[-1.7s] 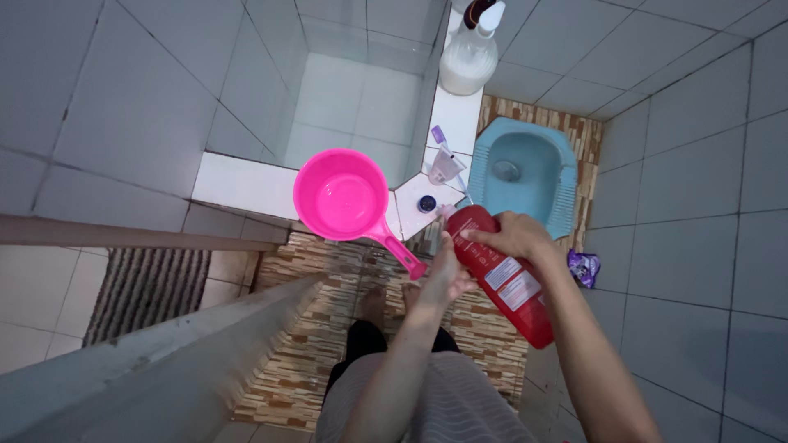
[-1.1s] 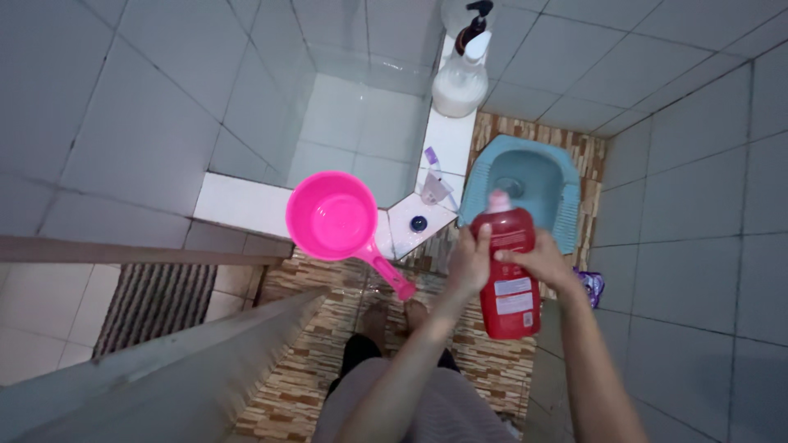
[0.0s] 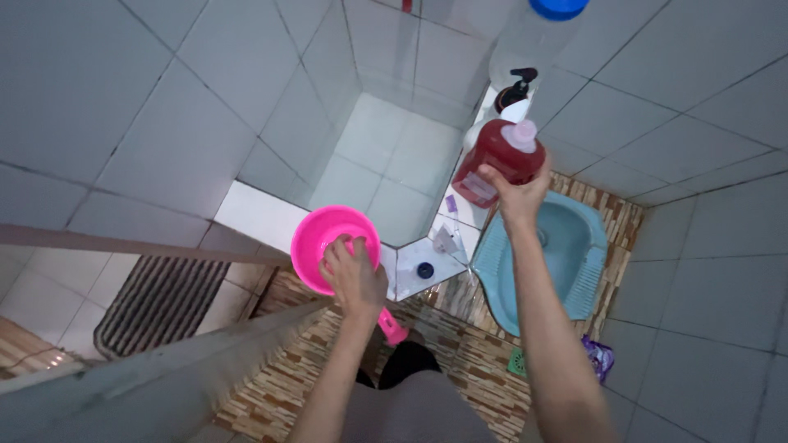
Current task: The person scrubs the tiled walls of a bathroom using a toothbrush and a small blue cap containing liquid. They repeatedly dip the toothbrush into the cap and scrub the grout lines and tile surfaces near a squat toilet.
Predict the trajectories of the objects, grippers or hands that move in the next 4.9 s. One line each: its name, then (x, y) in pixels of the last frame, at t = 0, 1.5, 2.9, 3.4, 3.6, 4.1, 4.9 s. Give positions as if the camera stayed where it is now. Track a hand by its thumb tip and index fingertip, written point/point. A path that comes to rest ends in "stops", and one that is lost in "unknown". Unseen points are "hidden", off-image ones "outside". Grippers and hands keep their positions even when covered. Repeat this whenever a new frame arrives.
pink water dipper: (335, 250) (337, 204) (288, 224) stops
purple-headed toothbrush: (459, 234) (459, 234) (459, 234) (468, 247) (477, 268) (606, 319) outside
small blue cap: (425, 269) (425, 269) (425, 269) (435, 279) (426, 281) (500, 302) (686, 232)
left hand: (375, 268)/(363, 240) (244, 235)/(237, 227) (375, 291)/(372, 283) (426, 296)/(426, 275) (422, 291)/(423, 275) (507, 328)/(508, 307) (735, 259)/(730, 233)
right hand: (479, 169)/(525, 141) (345, 202)/(349, 210) (444, 280)/(438, 275) (477, 278)/(483, 280) (489, 303)/(493, 303) (612, 364)/(608, 356) outside

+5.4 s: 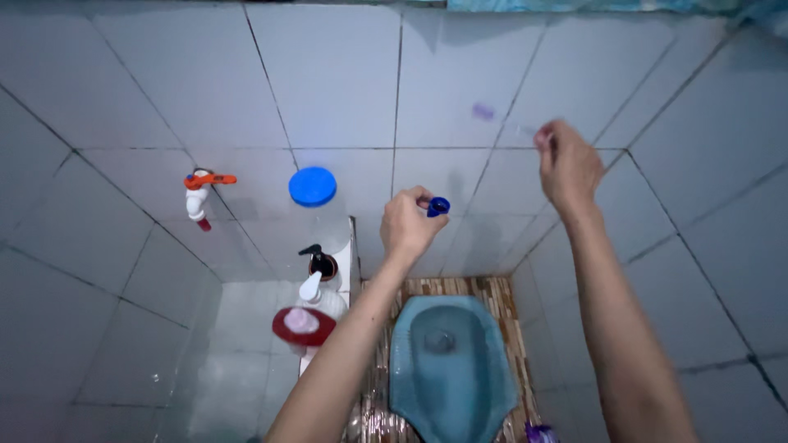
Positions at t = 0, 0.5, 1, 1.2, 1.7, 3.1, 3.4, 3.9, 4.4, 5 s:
purple-headed toothbrush: (520, 128) (499, 134) (492, 160) (510, 98) (481, 119) (479, 164) (491, 192) (444, 208) (434, 134) (408, 182)
small blue cap: (437, 207) (431, 196) (427, 193) (423, 197) (405, 208) (386, 216) (396, 217) (404, 221) (385, 190) (384, 230)
left hand: (444, 217)/(431, 201) (436, 205)/(424, 192) (436, 202)/(421, 191) (430, 204)/(417, 193) (414, 215)/(400, 203) (394, 223)/(379, 211) (402, 225)/(392, 212) (408, 226)/(398, 217) (389, 197)/(377, 187) (393, 236)/(378, 226)
right hand: (541, 137)/(545, 138) (519, 153)/(510, 149) (513, 155)/(508, 153) (537, 114)/(533, 116) (500, 128)/(502, 134) (496, 171)/(491, 164) (505, 192)/(509, 199) (465, 199)/(472, 196) (454, 138)/(448, 134) (421, 174)/(423, 176)

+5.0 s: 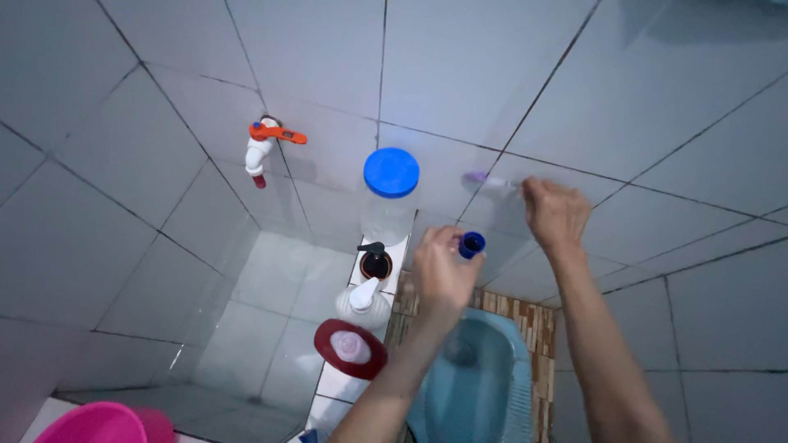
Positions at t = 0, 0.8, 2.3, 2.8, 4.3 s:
purple-headed toothbrush: (505, 186) (475, 197) (682, 137) (673, 90) (747, 115)
small blue cap: (470, 245) (460, 269) (537, 233) (520, 208) (543, 203)
left hand: (480, 256)/(466, 238) (468, 278)/(455, 260) (542, 245)/(531, 226) (527, 220)/(513, 202) (552, 214)/(537, 194)
right hand: (528, 184)/(530, 187) (492, 196)/(493, 197) (705, 154)/(711, 156) (706, 118)/(698, 119) (751, 125)/(730, 133)

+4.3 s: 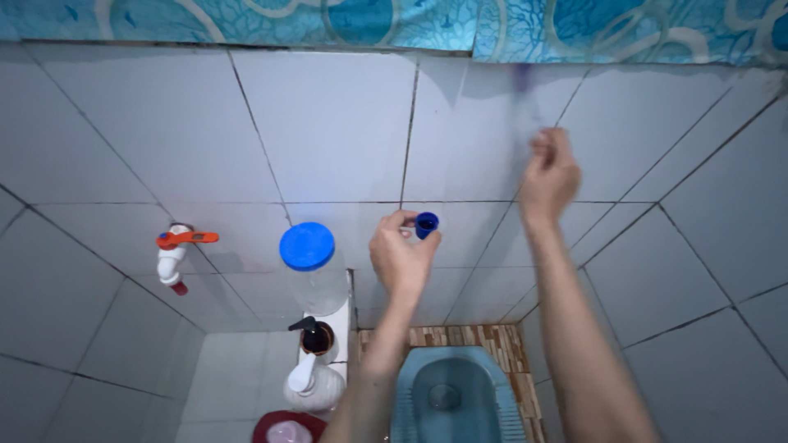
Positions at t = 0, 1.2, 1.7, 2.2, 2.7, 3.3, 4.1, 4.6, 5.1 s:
purple-headed toothbrush: (533, 118) (578, 171) (547, 243) (618, 121) (607, 111) (526, 197) (473, 152) (499, 195) (540, 205)
small blue cap: (425, 224) (451, 233) (492, 243) (511, 216) (473, 238) (456, 248) (410, 260) (415, 267) (427, 270)
left hand: (434, 231)/(418, 219) (458, 245)/(443, 227) (499, 254)/(490, 239) (516, 229)/(502, 214) (482, 246)/(465, 229) (464, 257)/(449, 240) (420, 266)/(404, 252) (423, 275)/(407, 259) (434, 276)/(420, 262)
right hand: (537, 125)/(531, 133) (590, 184)/(581, 194) (576, 243)/(579, 243) (649, 144)/(645, 139) (626, 127)/(621, 134) (550, 200)/(542, 196) (492, 165)/(491, 168) (514, 199)/(515, 199) (545, 207)/(546, 208)

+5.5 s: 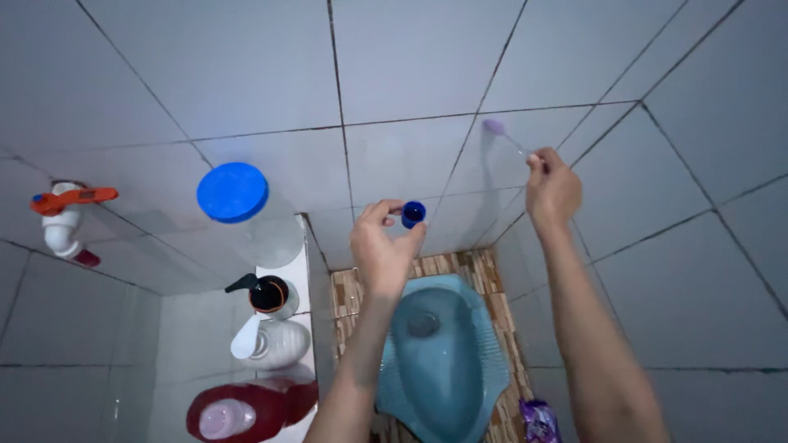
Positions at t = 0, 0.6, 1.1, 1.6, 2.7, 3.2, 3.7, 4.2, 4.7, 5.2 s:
purple-headed toothbrush: (518, 148) (542, 206) (554, 100) (593, 66) (628, 75) (622, 107) (588, 190) (687, 31) (658, 43) (584, 75)
small blue cap: (412, 214) (492, 207) (483, 163) (467, 171) (483, 180) (502, 180) (523, 192) (527, 167) (513, 173) (491, 168)
left hand: (422, 226)/(406, 207) (498, 217)/(489, 197) (492, 173)/(473, 154) (476, 184)/(458, 166) (489, 192)/(476, 173) (506, 193)/(496, 170) (527, 204)/(518, 186) (529, 181)/(519, 161) (519, 186)/(505, 165) (498, 180)/(483, 161)
right hand: (532, 151)/(532, 155) (568, 201)/(571, 196) (571, 107)/(569, 117) (628, 78)/(620, 79) (660, 91)/(643, 86) (647, 106)/(641, 110) (616, 190)/(624, 188) (713, 50)/(717, 46) (680, 62)/(667, 70) (611, 86)/(606, 87)

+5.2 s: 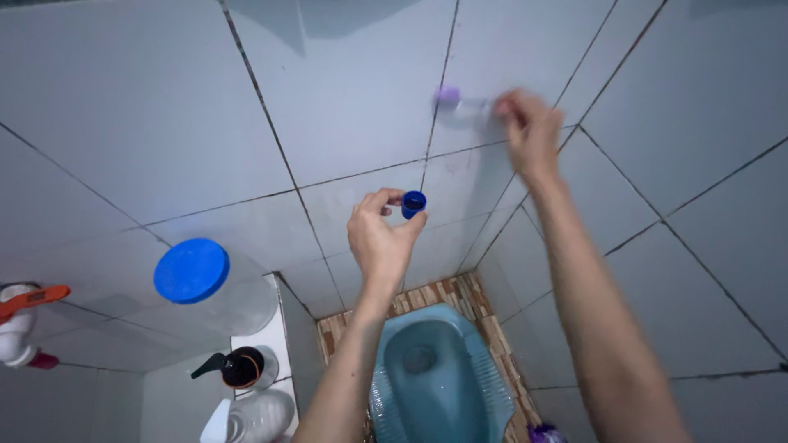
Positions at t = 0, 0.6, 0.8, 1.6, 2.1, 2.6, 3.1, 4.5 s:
purple-headed toothbrush: (483, 106) (455, 170) (479, 92) (508, 201) (563, 147) (535, 124) (521, 76) (558, 63)
small blue cap: (412, 204) (406, 209) (402, 209) (438, 223) (483, 192) (458, 136) outside (520, 17)
left hand: (421, 214)/(404, 199) (416, 219)/(400, 201) (413, 221)/(397, 204) (445, 235)/(431, 218) (492, 204)/(478, 184) (468, 148)/(448, 127) (525, 9)/outside (519, 45)/(508, 2)
right hand: (507, 112)/(504, 113) (474, 157)/(473, 156) (512, 94)/(506, 93) (536, 210)/(538, 210) (600, 154)/(606, 148) (525, 138)/(512, 147) (517, 103)/(498, 118) (546, 81)/(537, 85)

